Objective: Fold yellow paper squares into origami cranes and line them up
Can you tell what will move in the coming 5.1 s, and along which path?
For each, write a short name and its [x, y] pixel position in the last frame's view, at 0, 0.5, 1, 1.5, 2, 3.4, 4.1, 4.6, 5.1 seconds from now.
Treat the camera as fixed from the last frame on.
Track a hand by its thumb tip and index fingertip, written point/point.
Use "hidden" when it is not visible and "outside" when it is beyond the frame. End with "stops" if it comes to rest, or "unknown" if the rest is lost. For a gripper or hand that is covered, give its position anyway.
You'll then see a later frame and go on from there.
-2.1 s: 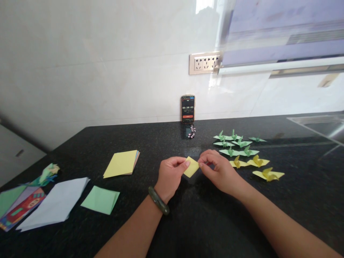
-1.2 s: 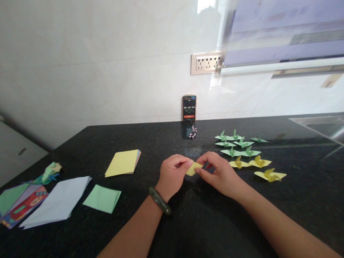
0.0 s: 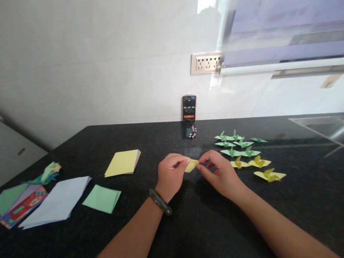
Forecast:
folded yellow origami paper: [191, 166] [191, 167] [194, 172] [192, 167] [192, 167] [200, 173] [195, 170] [192, 164] [191, 169]
left hand: [188, 159]/[190, 162] [189, 161]/[191, 164] [191, 164]/[195, 168] [189, 160]/[191, 164] [189, 159]/[190, 161] [197, 165]/[197, 169] [193, 163]/[195, 165] [190, 159]/[192, 160] [183, 152]/[191, 162]
right hand: [200, 166]/[202, 164] [199, 167]/[198, 167] [197, 176]/[202, 177] [194, 166]/[196, 167] [197, 162]/[196, 165] [202, 160]/[202, 167] [198, 162]/[198, 170] [197, 160]/[198, 167] [197, 164]/[199, 171]

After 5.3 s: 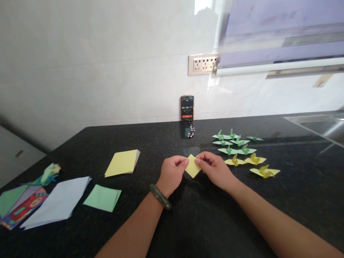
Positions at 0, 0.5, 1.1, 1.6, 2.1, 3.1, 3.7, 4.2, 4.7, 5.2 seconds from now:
folded yellow origami paper: [192, 166] [194, 169] [193, 160] [196, 161] [197, 163] [197, 165] [194, 167] [194, 173] [194, 176] [194, 176]
left hand: [191, 160]/[192, 164] [192, 161]/[194, 166] [187, 156]/[187, 158] [188, 155]/[191, 157] [191, 158]/[192, 155] [191, 161]/[192, 157] [193, 164]/[191, 166] [195, 167]/[196, 168] [194, 167]/[195, 170] [192, 167]/[196, 168]
right hand: [196, 160]/[196, 164] [195, 158]/[197, 168] [190, 166]/[195, 173] [197, 155]/[198, 164] [196, 156]/[196, 162] [196, 157]/[196, 164] [195, 161]/[196, 167] [197, 162]/[193, 160] [199, 164]/[194, 162] [202, 167]/[194, 169]

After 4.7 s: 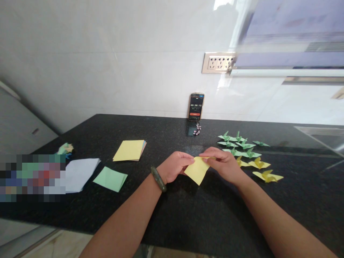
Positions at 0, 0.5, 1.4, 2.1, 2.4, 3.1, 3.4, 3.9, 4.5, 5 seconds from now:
folded yellow origami paper: [197, 170] [197, 170] [194, 174] [196, 169] [197, 167] [201, 170] [201, 164] [203, 166] [203, 167] [204, 169]
right hand: [204, 159]/[199, 158] [206, 162]/[198, 163] [206, 168]/[195, 168] [199, 160]/[203, 165] [200, 158]/[206, 167] [200, 159]/[205, 166] [201, 162]/[204, 167] [202, 161]/[203, 166] stops

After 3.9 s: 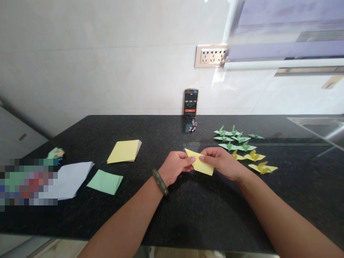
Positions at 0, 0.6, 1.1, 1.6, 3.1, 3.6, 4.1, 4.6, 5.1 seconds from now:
folded yellow origami paper: [200, 162] [200, 163] [201, 166] [203, 160] [203, 166] [192, 160] [191, 162] [191, 161] [194, 158]
left hand: [199, 158]/[196, 162] [199, 157]/[195, 161] [199, 159]/[196, 161] [198, 158]/[198, 166] [200, 162]/[196, 168] [195, 154]/[191, 158] [195, 156]/[193, 158] [193, 155]/[194, 153] [194, 157]/[191, 152]
right hand: [199, 158]/[200, 162] [198, 158]/[199, 163] [198, 158]/[198, 163] [200, 151]/[202, 157] [199, 156]/[200, 159] [197, 158]/[198, 158] [197, 157]/[200, 155] [198, 164]/[193, 152] [200, 148]/[198, 157]

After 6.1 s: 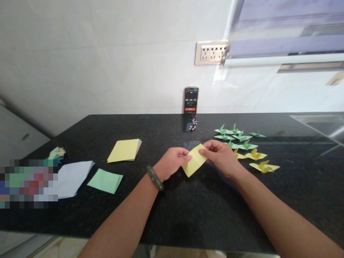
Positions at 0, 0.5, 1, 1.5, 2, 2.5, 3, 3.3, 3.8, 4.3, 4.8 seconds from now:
folded yellow origami paper: [195, 161] [191, 165] [189, 165] [188, 167] [188, 167] [189, 168] stops
right hand: [199, 150]/[202, 152] [201, 159]/[193, 158] [201, 161]/[192, 164] [200, 164]/[190, 167] [193, 161]/[196, 168] [193, 163]/[197, 168] [193, 166]/[199, 167] [192, 167]/[199, 167] [193, 167]/[199, 168] [194, 165]/[201, 167] [196, 160]/[195, 166]

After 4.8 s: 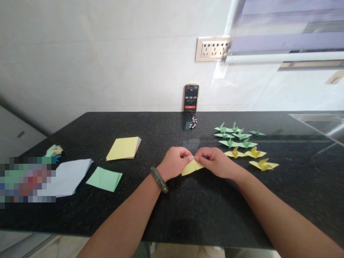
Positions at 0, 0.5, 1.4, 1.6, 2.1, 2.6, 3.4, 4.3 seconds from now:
folded yellow origami paper: [192, 166] [191, 161] [194, 145] [190, 150] [192, 156] [189, 159] [187, 158] [189, 161]
left hand: [193, 157]/[193, 161] [192, 153]/[191, 156] [191, 142]/[195, 151] [194, 149]/[195, 151] [192, 151]/[189, 152] [189, 150]/[191, 152] [189, 150]/[190, 152] [193, 150]/[189, 153]
right hand: [196, 158]/[195, 164] [194, 160]/[195, 157] [195, 156]/[193, 157] [188, 167]/[188, 158] [199, 149]/[200, 153] [199, 155]/[189, 154] [197, 161]/[188, 158] [192, 154]/[197, 161]

